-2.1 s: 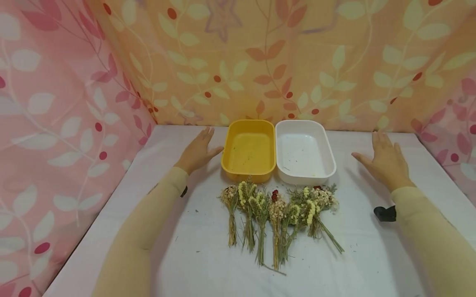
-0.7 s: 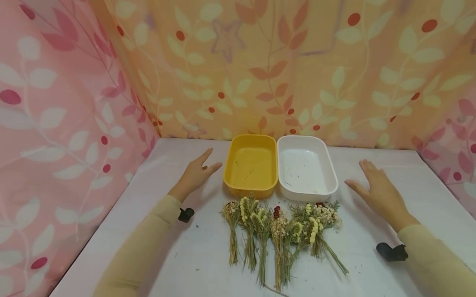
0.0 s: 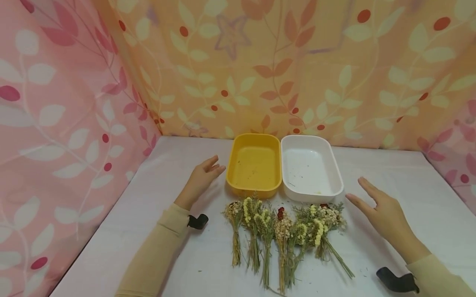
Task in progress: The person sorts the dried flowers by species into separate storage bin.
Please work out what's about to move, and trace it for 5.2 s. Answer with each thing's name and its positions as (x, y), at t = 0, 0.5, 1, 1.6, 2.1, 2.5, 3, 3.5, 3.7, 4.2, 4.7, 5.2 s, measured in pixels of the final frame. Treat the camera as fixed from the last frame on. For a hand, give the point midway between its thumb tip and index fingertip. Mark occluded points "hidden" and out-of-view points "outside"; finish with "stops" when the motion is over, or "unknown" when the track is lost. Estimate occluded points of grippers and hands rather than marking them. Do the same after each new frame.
small yellow dried flower bunch with green stems: (322, 235) (322, 235) (322, 235) (322, 235) (322, 235) (322, 235) (323, 234) (328, 232) (329, 231) (334, 228) (338, 222) (338, 208)
left hand: (220, 160) (222, 166) (223, 167) (227, 171) stops
right hand: (356, 185) (352, 203) (343, 218) (342, 239) (338, 249) (333, 255) (333, 255) (340, 256) (342, 255) (346, 252) (349, 246) (348, 235)

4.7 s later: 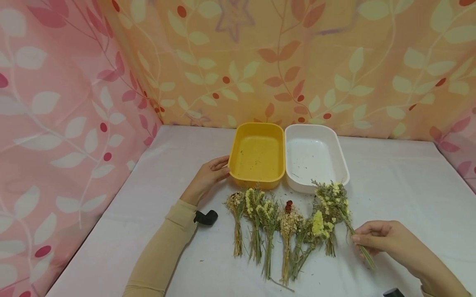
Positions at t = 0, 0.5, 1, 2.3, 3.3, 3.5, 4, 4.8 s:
small yellow dried flower bunch with green stems: (344, 216) (344, 202) (335, 177) (305, 148) (300, 152) (299, 153) stops
right hand: (354, 240) (353, 229) (341, 203) (303, 162) (296, 163) (297, 165) (296, 169) (303, 167)

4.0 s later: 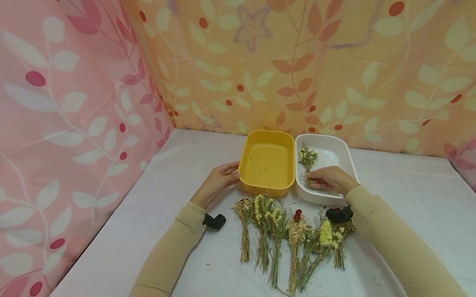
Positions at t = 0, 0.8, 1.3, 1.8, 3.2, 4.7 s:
right hand: (305, 177) (313, 175) (326, 179) (341, 190) (354, 233) (339, 240)

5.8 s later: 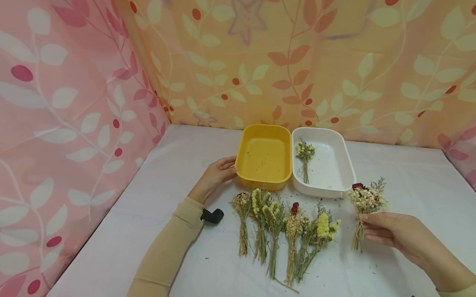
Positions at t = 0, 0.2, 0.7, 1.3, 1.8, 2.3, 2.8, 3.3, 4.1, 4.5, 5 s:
cream dried flower bunch with red rose: (365, 207) (362, 197) (339, 178) (308, 161) (290, 151) (271, 146) (259, 149) (257, 150) (255, 157) stops
right hand: (363, 220) (361, 212) (337, 189) (305, 172) (286, 160) (269, 154) (257, 156) (254, 155) (253, 163) (253, 163) (254, 153)

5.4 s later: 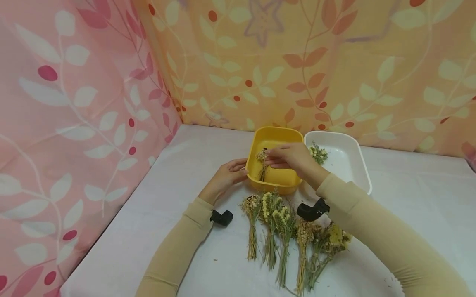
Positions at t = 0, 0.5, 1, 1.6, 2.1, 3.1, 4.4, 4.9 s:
dried flower bunch with large yellow blooms: (334, 246) (334, 246) (334, 246) (334, 246) (334, 246) (334, 246) (344, 246) (348, 242)
right hand: (267, 152) (287, 169) (305, 182) (327, 203) (338, 230) (333, 273) (329, 262) (335, 258)

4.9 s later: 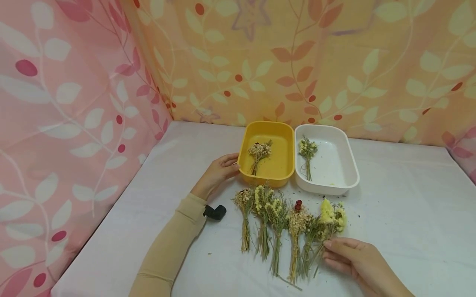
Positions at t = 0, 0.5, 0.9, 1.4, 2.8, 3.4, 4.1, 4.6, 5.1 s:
dried flower bunch with large yellow blooms: (331, 224) (329, 216) (331, 205) (319, 186) (321, 147) (323, 144) (318, 148) (315, 151) (314, 153)
right hand: (325, 247) (322, 236) (324, 229) (315, 207) (317, 160) (320, 154) (316, 157) (312, 159) (312, 164)

